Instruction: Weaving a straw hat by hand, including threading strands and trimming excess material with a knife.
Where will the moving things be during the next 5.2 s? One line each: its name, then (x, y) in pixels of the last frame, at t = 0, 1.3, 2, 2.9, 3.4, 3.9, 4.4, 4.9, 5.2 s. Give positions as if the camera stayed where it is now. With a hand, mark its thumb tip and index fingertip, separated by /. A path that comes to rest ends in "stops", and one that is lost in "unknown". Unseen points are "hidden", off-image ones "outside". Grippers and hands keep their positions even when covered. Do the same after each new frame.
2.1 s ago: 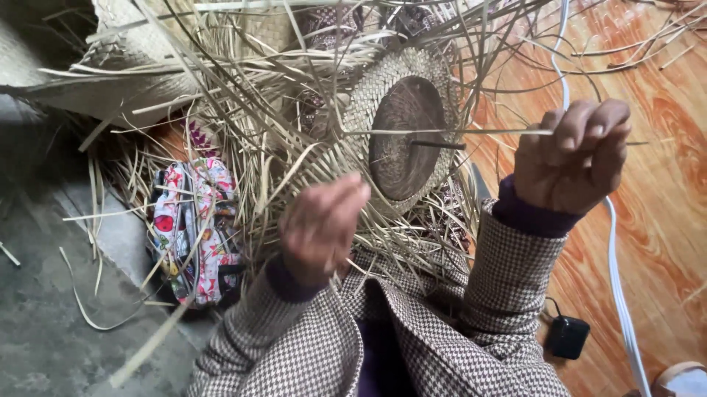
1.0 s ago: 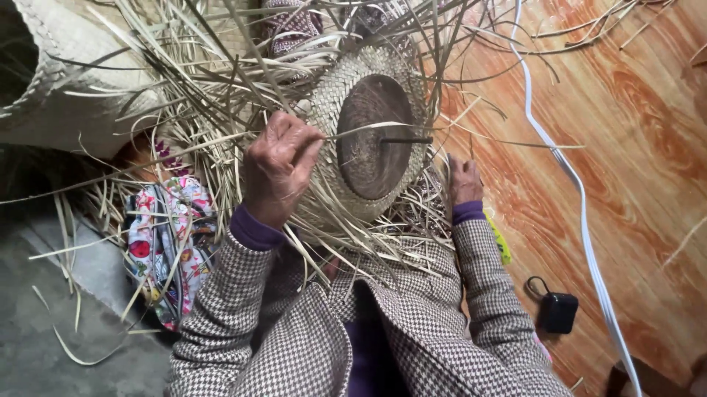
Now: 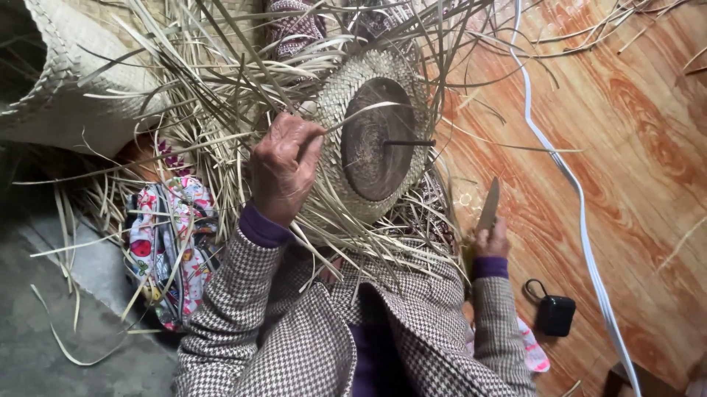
partly woven straw hat on wooden form: (366, 136) (366, 136) (366, 136) (366, 136) (366, 136) (366, 136) (366, 136) (356, 127) (350, 125)
knife with yellow-green handle: (486, 218) (283, 117) hidden (431, 184) (497, 140) (455, 187) (439, 185) (412, 181) (412, 181)
long straw strand: (365, 110) (356, 128) (368, 150) (301, 277) (184, 263) (187, 262) (187, 236) (192, 238) (264, 205)
left hand: (319, 137)/(322, 138) (321, 144)/(317, 147) (316, 144)/(315, 148) (319, 193)/(312, 204) (220, 243)/(215, 235) (228, 320)/(238, 315) (239, 211)/(246, 209) (253, 205)/(247, 200) (252, 203)/(250, 208)
right hand: (496, 218)/(487, 210) (311, 152)/(333, 144) (409, 155)/(423, 161) (447, 164)/(448, 167) (496, 137)/(501, 134) (455, 179)/(466, 174) (370, 182)/(367, 176) (313, 166)/(297, 154) (308, 166)/(292, 159)

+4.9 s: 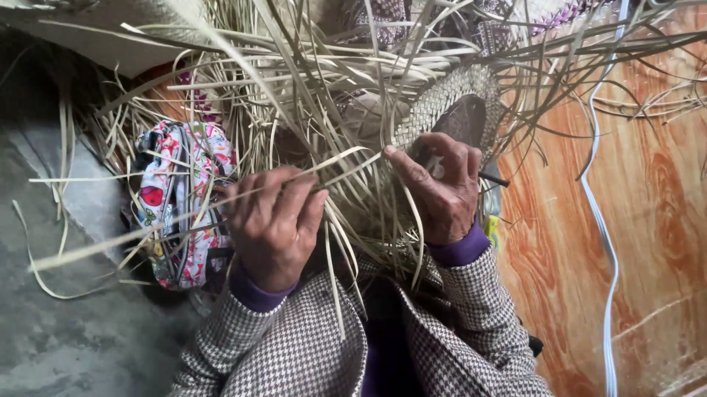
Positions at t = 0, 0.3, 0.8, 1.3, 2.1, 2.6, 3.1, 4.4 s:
partly woven straw hat on wooden form: (436, 132) (430, 127) (427, 127) (423, 150) (399, 165) (410, 163) (429, 127) (428, 135)
long straw strand: (237, 198) (319, 184) (330, 177) (338, 173) (345, 177) (355, 175) hidden (355, 165)
left hand: (325, 187)/(314, 177) (315, 181)/(307, 184) (327, 181)/(315, 186) (325, 175)/(323, 191) (336, 185)/(325, 194) (342, 184)/(339, 192) (344, 184)/(340, 184) (338, 168)/(343, 175)
right hand: (397, 164)/(387, 147) (390, 162)/(378, 150) (389, 163)/(380, 150) (376, 248)/(361, 245) (363, 49)/(368, 62) (363, 55)/(390, 83) (320, 175)/(330, 178) (366, 182)/(363, 182)

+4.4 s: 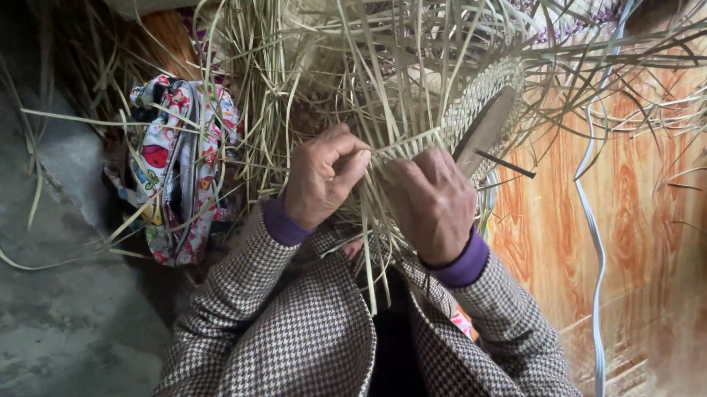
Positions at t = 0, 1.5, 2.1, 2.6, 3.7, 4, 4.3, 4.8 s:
partly woven straw hat on wooden form: (453, 130) (469, 111) (453, 131) (456, 131) (460, 125) (457, 129) (457, 131) (468, 110)
long straw strand: (381, 151) hidden (384, 144) (386, 147) (392, 147) (393, 143) (394, 146) hidden
left hand: (366, 152)/(369, 160) (376, 155)/(364, 162) (372, 144)/(372, 156) (372, 146)/(367, 157) (374, 149)/(361, 161) (374, 144)/(371, 135) (377, 149)/(376, 150) (379, 150)/(372, 154)
right hand: (395, 171)/(391, 170) (378, 131)/(383, 142) (398, 186)/(394, 188) (383, 181)/(379, 183) (387, 169)/(389, 181) (404, 183)/(398, 180) (389, 171)/(396, 175) (429, 151)/(411, 153)

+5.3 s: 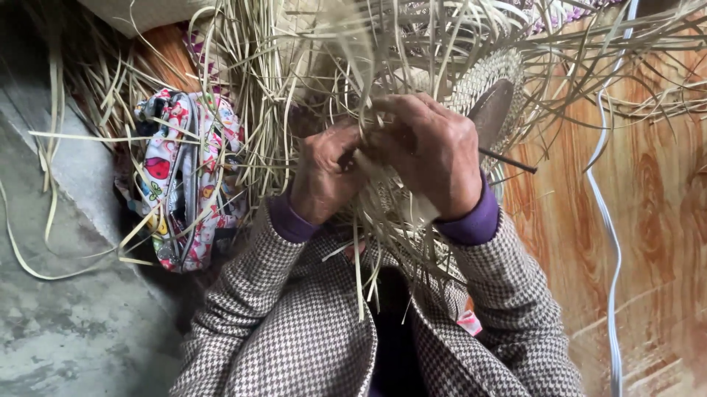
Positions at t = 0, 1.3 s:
partly woven straw hat on wooden form: (464, 110) (451, 122)
right hand: (369, 134)/(372, 110) (391, 164)/(396, 168)

